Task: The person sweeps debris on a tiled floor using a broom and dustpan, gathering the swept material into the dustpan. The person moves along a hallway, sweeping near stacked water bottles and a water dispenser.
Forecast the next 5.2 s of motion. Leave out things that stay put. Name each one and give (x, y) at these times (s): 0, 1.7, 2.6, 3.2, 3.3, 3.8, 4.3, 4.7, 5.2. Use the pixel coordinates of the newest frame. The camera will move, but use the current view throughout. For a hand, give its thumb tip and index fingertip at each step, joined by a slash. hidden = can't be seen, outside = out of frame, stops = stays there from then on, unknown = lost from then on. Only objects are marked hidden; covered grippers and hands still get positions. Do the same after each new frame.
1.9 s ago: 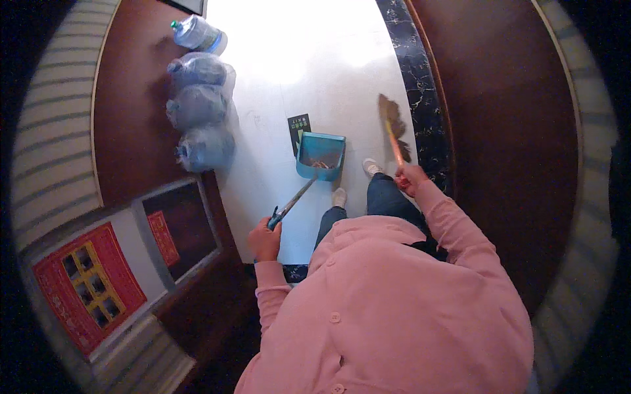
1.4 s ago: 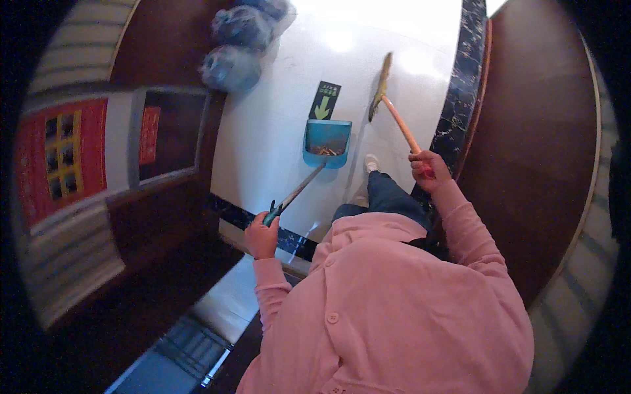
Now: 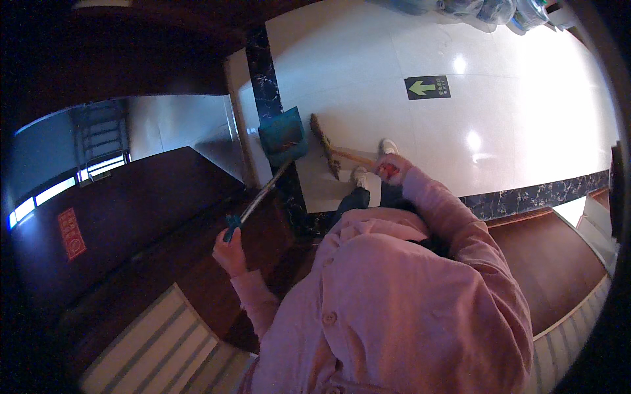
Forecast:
straw broom with orange handle: (331, 150) (387, 40) (396, 1) (488, 45) (493, 52) (516, 50) (514, 86) (506, 90) (555, 74)
teal long-handled dustpan: (284, 141) (292, 36) (350, 18) outside outside outside (521, 5) (529, 15) (549, 29)
left hand: (236, 231)/(228, 231) (221, 91)/(213, 92) (278, 40)/(268, 39) outside outside outside outside unknown
right hand: (379, 160)/(378, 163) (443, 80)/(441, 82) (438, 31)/(435, 33) (514, 104)/(508, 102) (514, 110)/(508, 109) (515, 92)/(509, 93) (490, 83)/(487, 83) (500, 84)/(498, 84) (550, 72)/(548, 71)

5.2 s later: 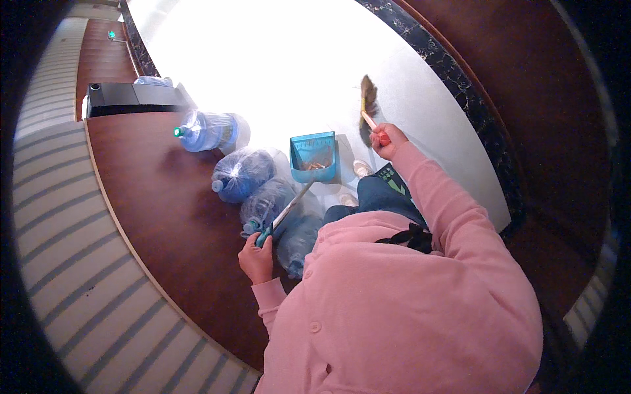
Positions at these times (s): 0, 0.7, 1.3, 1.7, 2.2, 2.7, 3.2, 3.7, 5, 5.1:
straw broom with orange handle: (366, 115) (354, 105) (337, 130) (303, 87) (403, 77) (404, 45) (393, 1) (447, 32) outside outside
teal long-handled dustpan: (314, 161) (267, 125) (253, 118) (258, 116) (285, 80) (343, 35) (356, 20) outside outside outside
left hand: (269, 238)/(258, 234) (216, 177)/(210, 171) (204, 166)/(199, 159) (206, 159)/(200, 153) (220, 127)/(213, 121) (270, 70)/(261, 65) (275, 35)/(267, 31) (277, 14)/(270, 11) (299, 3)/(288, 4) (295, 6)/(284, 8)
right hand: (375, 128)/(375, 130) (373, 166)/(377, 166) (333, 157)/(336, 160) (333, 126)/(333, 129) (396, 114)/(398, 117) (392, 68)/(394, 70) (413, 43)/(412, 45) (454, 52)/(452, 55) outside outside

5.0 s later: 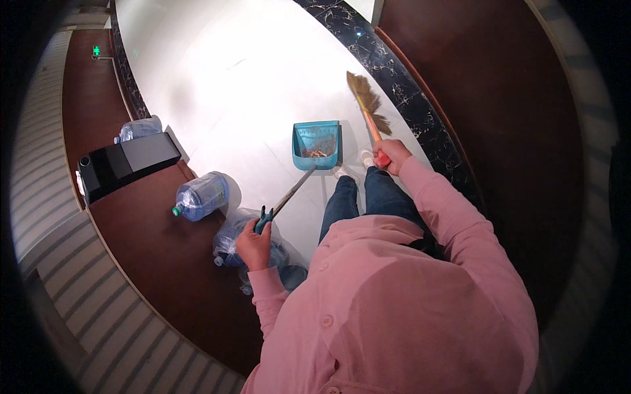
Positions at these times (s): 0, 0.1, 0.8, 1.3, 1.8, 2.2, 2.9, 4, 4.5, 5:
straw broom with orange handle: (367, 112) (349, 109) (362, 104) (282, 90) (293, 38) (250, 63) (283, 140) (234, 98) (241, 128) (258, 209)
teal long-handled dustpan: (315, 149) (309, 150) (268, 157) (255, 146) (242, 116) (255, 113) (334, 192) (284, 148) (258, 153) (300, 208)
left hand: (267, 225)/(257, 221) (264, 226)/(254, 222) (242, 229)/(234, 226) (234, 219)/(227, 218) (246, 193)/(238, 196) (280, 201)/(274, 209) (405, 250)/(403, 259) (372, 205)/(377, 216) (343, 211)/(345, 221) (369, 231)/(369, 240)
right hand: (373, 148)/(376, 148) (375, 141)/(378, 141) (366, 133)/(369, 132) (345, 101)/(346, 104) (314, 58)/(317, 56) (290, 51)/(292, 51) (318, 72)/(323, 73) (231, 37)/(234, 36) (257, 53)/(262, 56) (272, 143)/(274, 142)

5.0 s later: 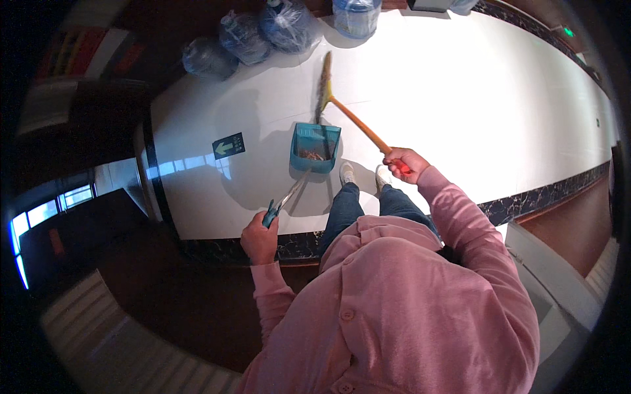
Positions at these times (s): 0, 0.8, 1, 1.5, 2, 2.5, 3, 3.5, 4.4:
straw broom with orange handle: (330, 98) (345, 82) (397, 70) (462, 68) (487, 69) (448, 16) (448, 6) outside (511, 37)
teal long-handled dustpan: (314, 151) (331, 133) (364, 107) (441, 72) (453, 50) (442, 26) (418, 2) outside outside
left hand: (277, 218)/(267, 213) (287, 199)/(278, 194) (321, 165)/(311, 159) (393, 96)/(384, 87) (409, 50)/(403, 42) (400, 25)/(395, 20) (375, 2)/outside outside outside
right hand: (388, 157)/(386, 156) (393, 111)/(387, 113) (445, 111)/(438, 112) (483, 125)/(477, 122) (495, 113)/(491, 112) (462, 56)/(457, 56) (465, 43)/(461, 42) (460, 9)/(457, 10) (526, 74)/(521, 72)

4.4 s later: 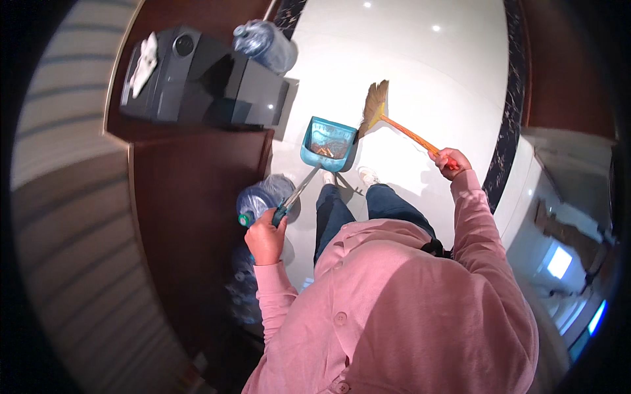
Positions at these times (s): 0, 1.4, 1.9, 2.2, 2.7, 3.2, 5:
straw broom with orange handle: (383, 117) (425, 190) (456, 105) (480, 114) (468, 138) (480, 99) (515, 173)
teal long-handled dustpan: (328, 147) (391, 104) (422, 99) (437, 94) (452, 82) (456, 55) (544, 116)
left hand: (285, 219)/(275, 211) (295, 88)/(293, 75) (340, 77)/(337, 63) (363, 67)/(361, 53) (384, 34)/(385, 22) (400, 10)/(403, 3) (530, 67)/(531, 61)
right hand: (439, 154)/(433, 154) (422, 193)/(423, 195) (444, 135)/(444, 135) (454, 167)/(453, 164) (440, 143)/(436, 147) (454, 137)/(453, 136) (499, 172)/(496, 174)

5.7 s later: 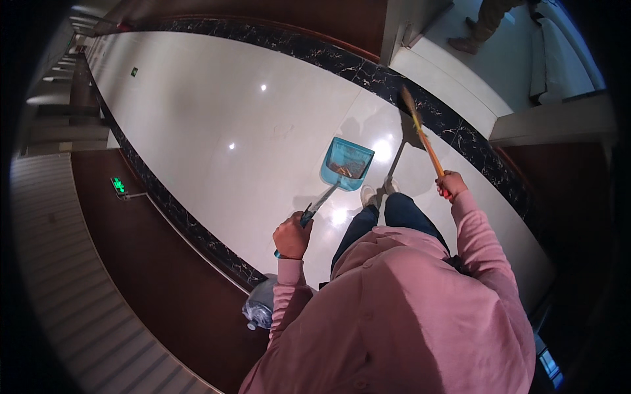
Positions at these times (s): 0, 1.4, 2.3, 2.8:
straw broom with orange handle: (419, 129) (363, 88) (348, 107) (436, 120)
teal long-handled dustpan: (346, 165) (321, 154) (323, 164) (362, 128)
left hand: (311, 221)/(303, 215) (315, 234)/(303, 234) (308, 234)/(297, 233) (319, 188)/(311, 182)
right hand: (438, 181)/(437, 180) (387, 114)/(390, 116) (397, 135)/(394, 134) (458, 162)/(455, 162)

